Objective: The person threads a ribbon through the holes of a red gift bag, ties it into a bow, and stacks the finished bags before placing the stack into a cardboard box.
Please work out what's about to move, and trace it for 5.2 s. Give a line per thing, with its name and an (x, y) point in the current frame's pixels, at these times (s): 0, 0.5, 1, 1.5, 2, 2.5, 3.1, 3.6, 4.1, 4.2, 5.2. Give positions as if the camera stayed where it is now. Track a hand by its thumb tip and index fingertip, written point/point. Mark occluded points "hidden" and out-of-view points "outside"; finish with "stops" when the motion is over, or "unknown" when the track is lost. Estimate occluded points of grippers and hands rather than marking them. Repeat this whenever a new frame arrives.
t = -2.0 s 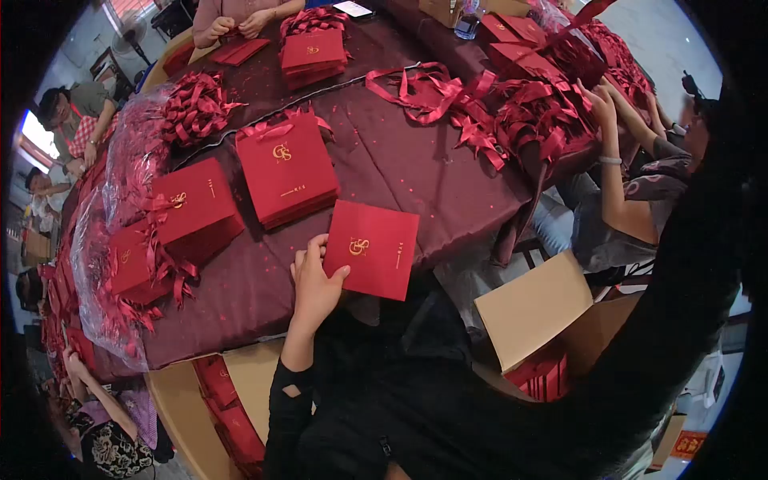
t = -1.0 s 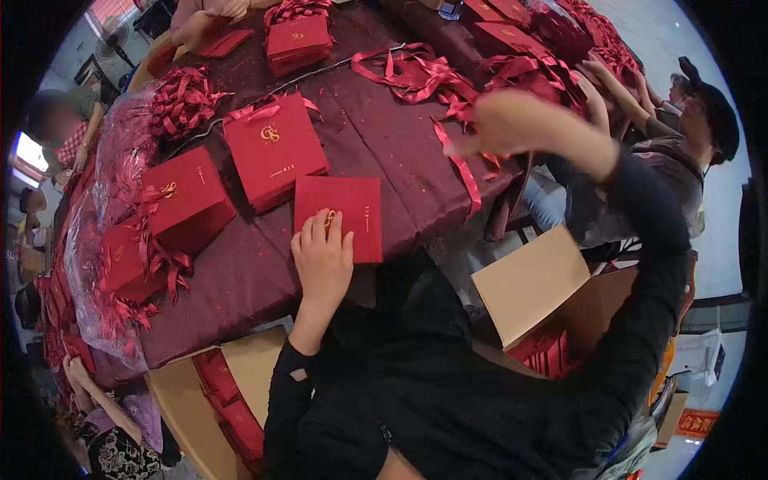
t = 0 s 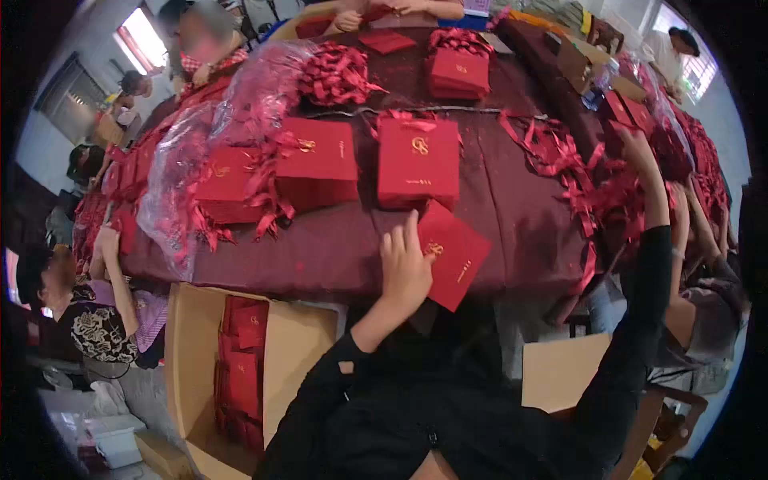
red gift bag with gold logo: (449, 254) (447, 258) (446, 266) (448, 268) (455, 270) (469, 266) (467, 266) (463, 262) (469, 257) (469, 258) (469, 248)
red satin ribbon: (600, 150) (486, 289) (489, 257) (487, 284) (499, 258) (449, 235) (450, 241) (487, 267) (489, 264) (490, 268) (472, 241)
left hand: (428, 255)/(416, 214) (431, 243)/(422, 221) (426, 233)/(423, 224) (431, 236)/(430, 224) (430, 236)/(434, 225) (440, 240)/(440, 234) (393, 230)/(393, 225) (433, 275)/(425, 260) (425, 264)/(420, 259) stops
right hand: (616, 131)/(620, 143) (467, 231)/(465, 229) (442, 233)/(443, 236) (441, 231)/(442, 236) (446, 232)/(452, 230) (454, 238)/(457, 235) (461, 242)/(466, 242) (460, 235)/(465, 230) (532, 325)/(528, 331) (531, 334)/(525, 341) (446, 267)/(446, 269)

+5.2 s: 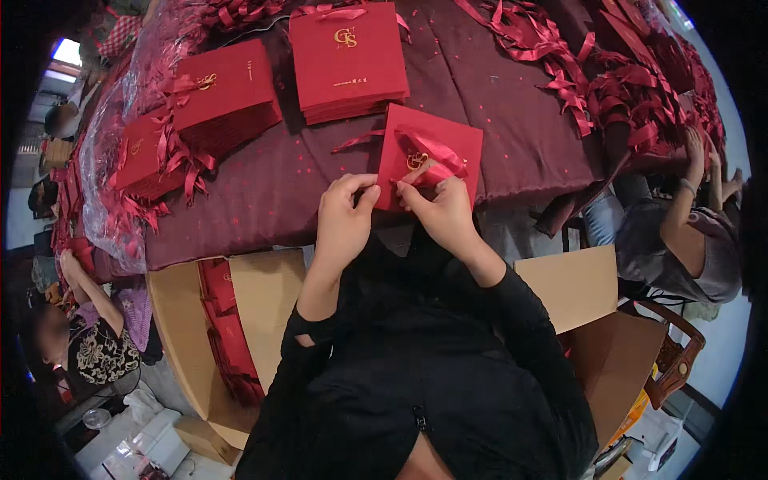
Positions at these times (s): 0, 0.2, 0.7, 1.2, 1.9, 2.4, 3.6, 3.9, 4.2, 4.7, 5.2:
red gift bag with gold logo: (431, 158) (430, 159) (428, 157) (424, 159) (418, 164) (417, 169) (402, 181) stops
red satin ribbon: (434, 149) (434, 150) (427, 146) (425, 146) (354, 177) (351, 186) (294, 166) (291, 165) (306, 154) stops
red satin ribbon: hidden hidden hidden hidden hidden hidden (565, 86) (563, 70) (603, 34) (647, 43) (436, 204)
left hand: (376, 190)/(375, 181) (376, 191)/(375, 178) (376, 190)/(375, 177) (369, 187)/(373, 177) (311, 183)/(315, 177) (291, 209)/(295, 203) (373, 170)/(352, 149) (372, 161)/(354, 147) (372, 163)/(360, 149) (371, 157)/(365, 143) (370, 152)/(369, 140)
right hand: (403, 187)/(404, 188) (399, 189)/(404, 188) (393, 182)/(399, 178) (388, 190)/(397, 173) (387, 178)/(412, 163) (404, 216)/(404, 164) (566, 111)/(565, 102) (574, 76)/(570, 66) (662, 22)/(656, 12) unknown

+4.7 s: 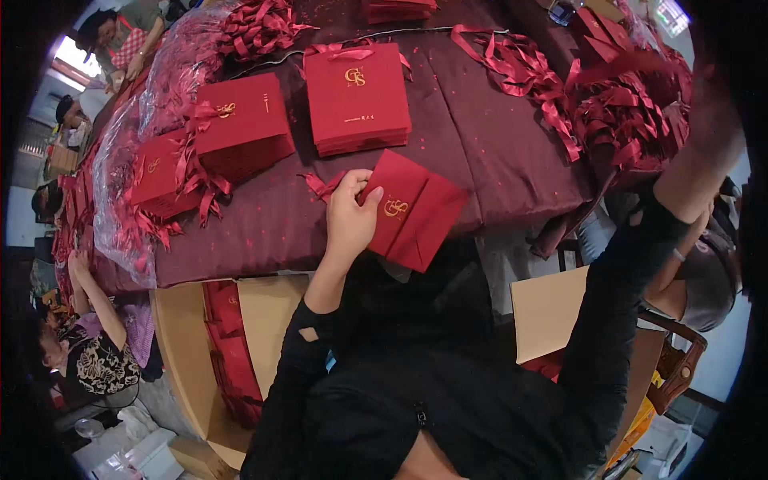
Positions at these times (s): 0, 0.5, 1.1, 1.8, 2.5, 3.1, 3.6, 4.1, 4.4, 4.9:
red gift bag with gold logo: (410, 211) (408, 214) (405, 213) (408, 227) (424, 225) (407, 217) (408, 217) (406, 208) (403, 215) (409, 220)
red satin ribbon: (319, 186) (320, 187) (318, 187) (320, 192) (325, 208) (336, 199) (330, 198) (333, 184) (334, 178) (333, 174)
red satin ribbon: (624, 66) (436, 229) (445, 235) (442, 238) (394, 187) (361, 174) (402, 179) (436, 206) (437, 185) (435, 195)
left hand: (377, 188)/(372, 175) (377, 184)/(376, 172) (376, 185)/(371, 175) (379, 197)/(374, 184) (383, 196)/(384, 186) (313, 172)/(313, 168) (373, 231)/(357, 215) (368, 217)/(353, 199) (368, 217)/(357, 199) (355, 221)/(357, 202)
right hand: (692, 65)/(690, 56) (394, 185)/(398, 182) (395, 181)/(403, 179) (393, 185)/(400, 183) (402, 191)/(406, 186) (402, 195)/(397, 179) (401, 186)/(394, 162) (485, 245)/(478, 245) (434, 213)/(425, 220) (394, 201)/(390, 192)

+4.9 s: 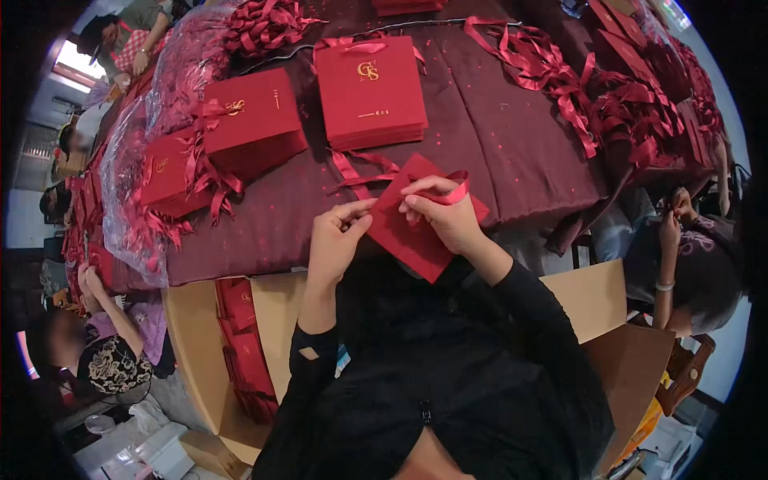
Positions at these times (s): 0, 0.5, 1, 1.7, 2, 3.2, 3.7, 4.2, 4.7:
red gift bag with gold logo: (426, 218) (428, 218) (426, 214) (422, 222) (427, 224) hidden (464, 221) (370, 88) (368, 95)
red satin ribbon: (348, 172) (348, 172) (348, 175) (347, 176) (352, 179) hidden (394, 217) (350, 39) (347, 49)
red satin ribbon: (454, 193) (439, 207) (433, 219) (420, 215) (431, 234) (367, 222) (415, 235) (364, 53) (352, 60)
left hand: (371, 219)/(373, 199) (375, 216)/(375, 208) (374, 218)/(375, 211) (376, 228)/(378, 216) (372, 236)/(379, 223) (314, 220)/(314, 216) (298, 214)/(298, 204) (342, 108)/(321, 97) (341, 121)/(332, 108)
right hand: (412, 200)/(407, 189) (394, 220)/(398, 216) (390, 226)/(397, 221) (387, 227)/(391, 220) (396, 239)/(397, 233) unknown

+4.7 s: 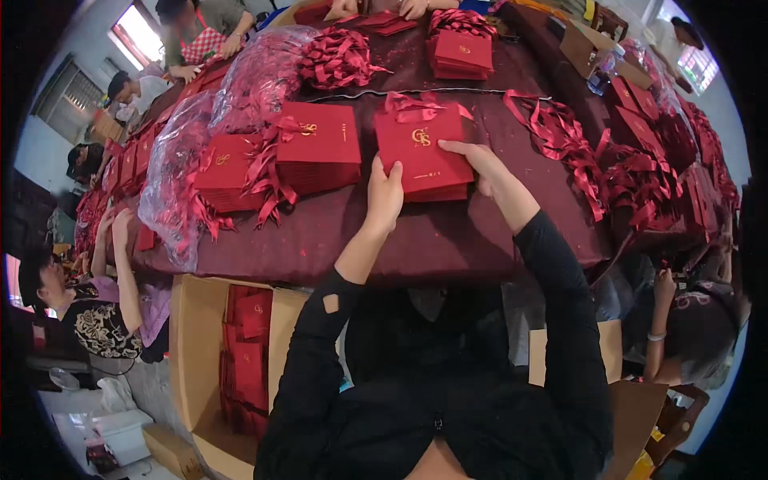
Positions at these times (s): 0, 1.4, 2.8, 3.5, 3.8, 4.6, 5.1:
stack of red gift bags: (424, 156) (450, 198) (455, 209) (444, 125) (423, 117) (407, 208) (412, 213)
left hand: (399, 163)/(391, 151) (439, 233)/(439, 189) (435, 245)/(429, 205) (337, 199)/(311, 166) (363, 228)/(349, 194) (377, 245)/(349, 209) (398, 252)/(377, 210)
right hand: (444, 144)/(442, 147) (467, 222)/(479, 165) (468, 230)/(470, 206) (475, 120)/(453, 118) (454, 119)/(427, 115) (445, 238)/(475, 174) (428, 232)/(443, 169)

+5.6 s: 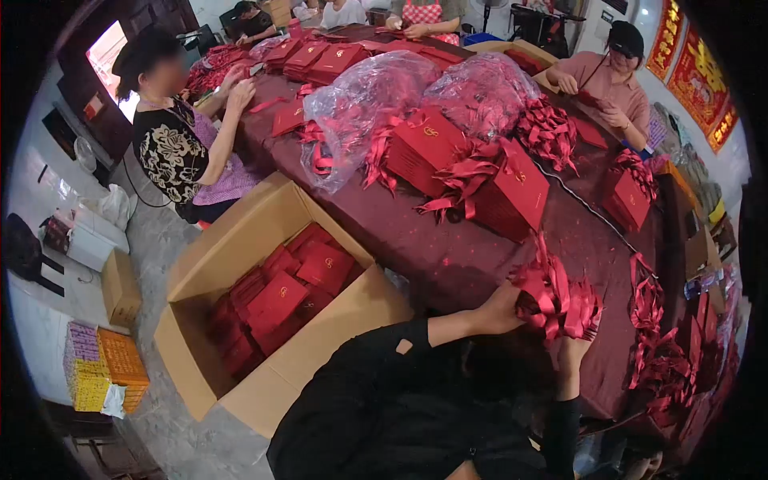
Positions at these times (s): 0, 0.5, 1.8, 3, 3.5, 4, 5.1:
stack of red gift bags: (556, 302) (588, 295) (603, 310) (570, 285) (550, 305) (549, 306) (564, 291)
red gift bag with gold logo: (288, 118) (288, 118) (293, 110) (330, 66) (565, 316) (571, 326) hidden
left hand: (541, 321)/(546, 295) (469, 272)/(474, 260) (294, 117)/(289, 114) (326, 108)/(328, 83) (561, 353)/(578, 326) (580, 337)/(585, 313) (525, 307)/(540, 268)
right hand: (556, 318)/(586, 294) (611, 307)/(610, 291) (619, 326)/(617, 315) (591, 284)/(594, 278) (545, 330)/(552, 319) (579, 319)/(571, 298) (563, 314)/(601, 286)

